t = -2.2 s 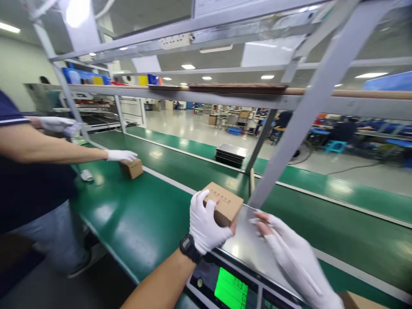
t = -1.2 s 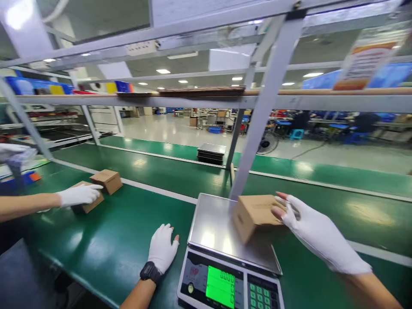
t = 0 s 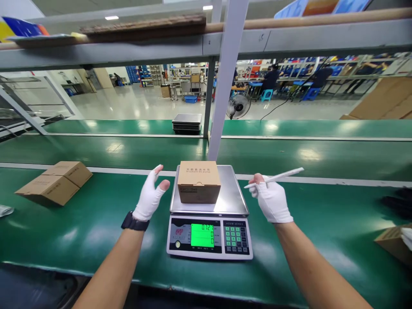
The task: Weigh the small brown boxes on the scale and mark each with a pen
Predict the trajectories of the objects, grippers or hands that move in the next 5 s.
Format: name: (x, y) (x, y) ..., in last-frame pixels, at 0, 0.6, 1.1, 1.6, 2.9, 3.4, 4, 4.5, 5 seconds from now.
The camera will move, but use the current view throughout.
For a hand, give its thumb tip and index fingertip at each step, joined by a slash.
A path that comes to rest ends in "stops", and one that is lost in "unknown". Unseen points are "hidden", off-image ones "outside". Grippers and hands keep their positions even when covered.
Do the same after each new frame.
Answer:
small brown cardboard box: (199, 181) (202, 181) (201, 180) (203, 180) hidden hidden (80, 195) stops
small brown cardboard box: (395, 243) hidden hidden hidden (306, 218) (264, 188) (205, 185) stops
white pen: (276, 178) (216, 149) (215, 149) (218, 148) (306, 211) (267, 177) (265, 197) (264, 211) (273, 170)
left hand: (167, 181)/(162, 168) (205, 184)/(184, 165) stops
right hand: (256, 175)/(250, 185) (202, 155)/(205, 165) (202, 156)/(205, 165) (205, 155)/(207, 163) (291, 217)/(306, 195) (259, 185)/(269, 162) (248, 180)/(246, 177) (247, 204)/(243, 206) (249, 167)/(244, 175)

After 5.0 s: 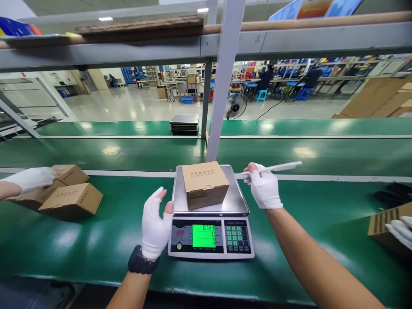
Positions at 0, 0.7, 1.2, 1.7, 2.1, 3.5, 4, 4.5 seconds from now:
small brown cardboard box: (205, 185) (203, 183) (202, 184) (201, 183) (197, 187) hidden hidden hidden
small brown cardboard box: (389, 227) (389, 227) (389, 227) (389, 227) (389, 227) (389, 227) (389, 227) (275, 195)
white pen: (272, 169) (215, 150) (217, 150) (218, 149) (231, 159) hidden (257, 237) (275, 204)
left hand: (171, 204)/(166, 193) (195, 199)/(192, 188) (194, 199)/(191, 188) (195, 198)/(192, 188) (205, 201)/(186, 186) unknown
right hand: (249, 166)/(243, 174) (202, 156)/(205, 167) (203, 156)/(206, 166) (204, 155)/(206, 165) (206, 155)/(204, 167) (237, 241)/(240, 237) (250, 231)/(255, 219) (263, 200)/(277, 192)

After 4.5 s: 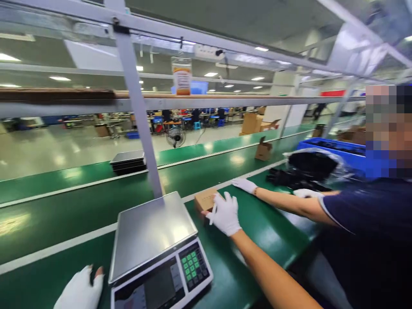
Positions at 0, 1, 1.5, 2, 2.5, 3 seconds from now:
small brown cardboard box: (206, 204) (158, 211) (158, 211) (158, 211) (151, 217) (151, 216)
white pen: (214, 211) hidden hidden (193, 217) (160, 185) (151, 180)
left hand: (98, 263)/(95, 267) (96, 267)/(91, 264) (97, 279)/(98, 278) (129, 251)/(120, 236) (140, 245)/(129, 228) (139, 245)/(128, 229)
right hand: (205, 212)/(213, 200) (197, 211)/(198, 209) (196, 219)/(194, 215) (179, 206)/(178, 199) (140, 198)/(145, 202) (139, 192)/(145, 200)

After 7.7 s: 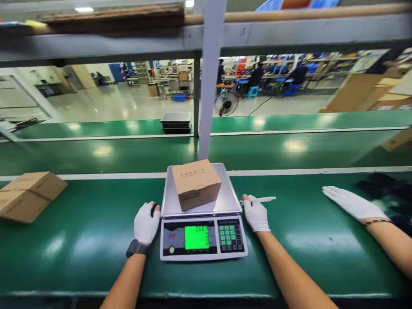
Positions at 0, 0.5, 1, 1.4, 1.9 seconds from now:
white pen: (260, 200) (269, 174) (217, 150) (206, 149) (208, 149)
left hand: (158, 208)/(157, 205) (151, 207)/(150, 201) (188, 205)/(184, 191) stops
right hand: (245, 196)/(243, 203) (247, 172)/(244, 181) (196, 158)/(202, 168) (192, 157)/(196, 167) (194, 157)/(197, 165)

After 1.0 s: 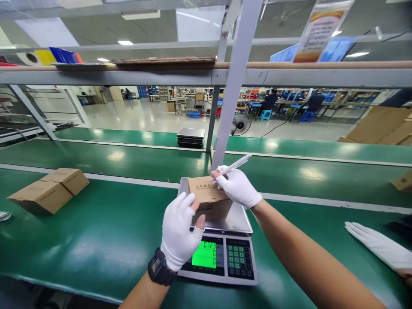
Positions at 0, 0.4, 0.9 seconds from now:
white pen: (232, 167) (221, 165) (223, 165)

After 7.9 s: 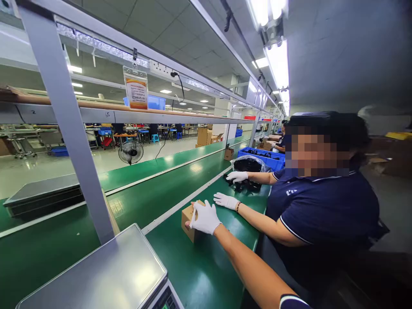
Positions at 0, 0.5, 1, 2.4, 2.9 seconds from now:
small brown cardboard box: (192, 221) (151, 227) (92, 291) (98, 278) (98, 278)
white pen: (193, 217) (158, 216) hidden (99, 220) (98, 221)
right hand: (188, 225)/(191, 206) (153, 236)/(152, 204) (170, 233)/(169, 230) (71, 244)/(83, 255) (74, 244)/(83, 256)

